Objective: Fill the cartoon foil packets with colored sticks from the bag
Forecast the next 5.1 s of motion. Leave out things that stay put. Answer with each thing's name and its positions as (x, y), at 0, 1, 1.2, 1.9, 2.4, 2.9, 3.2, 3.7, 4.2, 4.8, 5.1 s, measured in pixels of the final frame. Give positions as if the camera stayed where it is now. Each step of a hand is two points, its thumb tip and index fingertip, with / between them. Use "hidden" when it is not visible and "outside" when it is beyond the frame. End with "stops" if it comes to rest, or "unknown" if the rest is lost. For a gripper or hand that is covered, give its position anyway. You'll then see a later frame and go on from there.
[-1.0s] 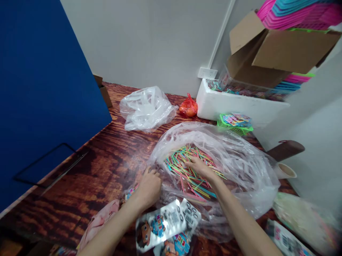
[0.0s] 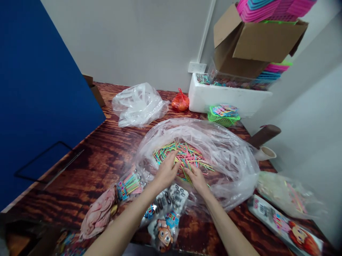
cartoon foil packet: (155, 206) (155, 206) (161, 202) (154, 205) (151, 208) (160, 200) (154, 206) (165, 196) (159, 201) (151, 205) (150, 207)
bunch of colored sticks: (185, 171) (201, 182) (202, 184) (201, 184) (200, 182) (199, 175) (192, 177) (203, 171) (195, 183) (198, 169) (188, 176)
left hand: (179, 162)/(181, 151) (162, 202)/(165, 198) (161, 205)/(160, 191) (154, 195)/(150, 201) (146, 189)/(146, 188) (163, 191)/(166, 192) (186, 188)/(190, 191) (182, 172)/(185, 175) (166, 185)/(168, 184) (169, 193)/(173, 196) (169, 193)/(173, 195)
right hand: (184, 167)/(183, 169) (199, 182)/(197, 182) (201, 183)/(198, 184) (197, 182)/(193, 182) (198, 180)/(193, 179) (198, 176)/(197, 180) (193, 179)/(189, 175) (202, 168)/(198, 168) (193, 183)/(187, 183) (198, 165)/(188, 165) (187, 170)/(181, 173)

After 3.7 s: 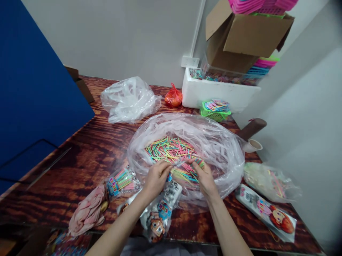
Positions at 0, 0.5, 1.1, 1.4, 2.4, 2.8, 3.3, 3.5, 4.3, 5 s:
cartoon foil packet: (156, 189) (149, 195) (140, 200) (139, 202) (120, 183) (121, 180) (122, 185) stops
cartoon foil packet: hidden hidden hidden hidden (135, 204) (135, 204) (135, 204) (135, 204) (146, 198) (147, 199)
bunch of colored sticks: (194, 164) (186, 176) (187, 163) (177, 170) (126, 177) (128, 173) (128, 178) stops
bunch of colored sticks: hidden hidden hidden hidden hidden (193, 158) (179, 177) (182, 183) (191, 183) (193, 184)
left hand: (173, 166)/(176, 168) (157, 179)/(159, 178) (159, 186)/(163, 189) (160, 187)/(164, 188) (126, 171)/(127, 169) (126, 170)/(127, 161) (172, 166)/(172, 155) (180, 170)/(184, 162) (150, 200)/(147, 186) (143, 193)/(142, 192)
right hand: (193, 162)/(189, 161) (183, 175)/(178, 176) (188, 158)/(178, 158) (176, 163)/(171, 166) (187, 164)/(187, 162) (190, 156)/(189, 160) (175, 177)/(177, 179) (177, 186)/(179, 186) (190, 181)/(189, 181) (189, 183)/(186, 184)

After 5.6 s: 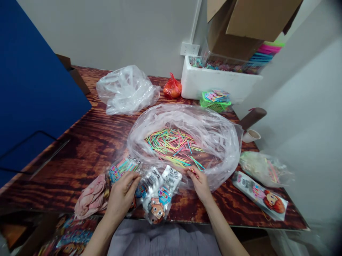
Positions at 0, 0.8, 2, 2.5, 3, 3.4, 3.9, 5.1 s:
cartoon foil packet: (143, 188) (141, 189) (143, 185) (144, 189) (147, 189) (140, 189) (140, 188) (126, 174)
bunch of colored sticks: (191, 171) (191, 172) (195, 159) (196, 158) (197, 157) (179, 156) (169, 163) (130, 165)
left hand: (140, 179)/(141, 181) (137, 181)/(137, 181) (152, 178)/(155, 180) (149, 178)/(151, 180) (154, 179)/(157, 182) (158, 179)/(161, 182) (155, 181)/(157, 184) (125, 163)/(127, 163)
right hand: (188, 171)/(184, 172) (188, 171)/(184, 171) (191, 156)/(190, 156) unknown

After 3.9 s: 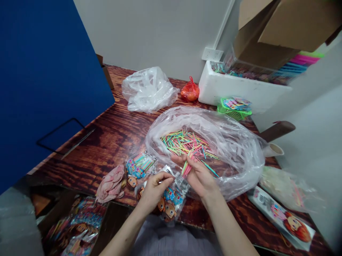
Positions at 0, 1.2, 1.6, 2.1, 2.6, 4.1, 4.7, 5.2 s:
cartoon foil packet: (158, 183) (144, 168) (146, 166) stops
cartoon foil packet: hidden (157, 186) (157, 186) (157, 186) (157, 186) (164, 184) (162, 182) (163, 181)
bunch of colored sticks: (188, 164) (148, 160) (151, 159) stops
bunch of colored sticks: hidden hidden hidden hidden (206, 159) (211, 162) (213, 165) (213, 176)
left hand: (173, 179)/(174, 182) (145, 158)/(146, 157) (148, 157)/(148, 153) (149, 159)/(148, 155) (152, 158)/(149, 150) (163, 176)/(161, 176) (159, 171)/(160, 172) (161, 168)/(162, 166)
right hand: (188, 156)/(185, 160) (196, 165)/(195, 161) (185, 164)/(191, 162) (193, 165)/(194, 165) (199, 155)/(203, 158) (215, 165)/(210, 164) (208, 165)/(205, 163) (207, 174)/(201, 172)

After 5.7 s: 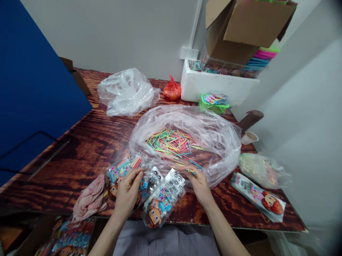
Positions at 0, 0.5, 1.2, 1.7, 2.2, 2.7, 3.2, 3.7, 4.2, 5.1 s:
cartoon foil packet: (145, 186) (145, 186) (144, 186) (144, 188) (144, 188) (144, 188) (144, 186) (141, 186) (140, 188) (138, 188)
bunch of colored sticks: (191, 172) (188, 173) (184, 176) (182, 176) (182, 175) (183, 161) (190, 149) (180, 151) (169, 150) (159, 170)
left hand: (142, 174)/(144, 171) (143, 175)/(143, 176) (143, 176)/(147, 175) (149, 179)/(155, 178) (150, 181)/(155, 181) (153, 179)/(159, 180) (152, 179)/(157, 180) (155, 179)/(160, 181) stops
right hand: (185, 172)/(180, 169) (183, 172)/(177, 170) (181, 177)/(173, 174) (178, 177)/(171, 174) (177, 175)/(170, 175) (179, 162)/(176, 162) (186, 150)/(185, 150) (174, 152)/(171, 152) (171, 143)/(169, 144) (162, 166)/(158, 160)

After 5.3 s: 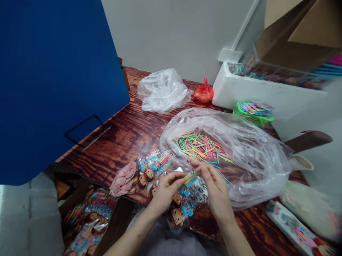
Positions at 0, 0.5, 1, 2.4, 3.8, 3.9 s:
cartoon foil packet: (168, 182) (154, 165) (155, 165) (153, 168) stops
bunch of colored sticks: (188, 178) (162, 161) (158, 160) stops
bunch of colored sticks: hidden hidden hidden (222, 167) (220, 176) (218, 174)
left hand: (185, 180)/(188, 177) (161, 162)/(162, 164) (151, 158)/(153, 152) (197, 176)/(199, 164) (216, 154)/(215, 150) (217, 153)/(216, 153)
right hand: (200, 169)/(194, 167) (185, 162)/(181, 164) (205, 140)/(206, 138) (221, 165)/(219, 170) (217, 169)/(214, 169) (215, 169)/(214, 169)

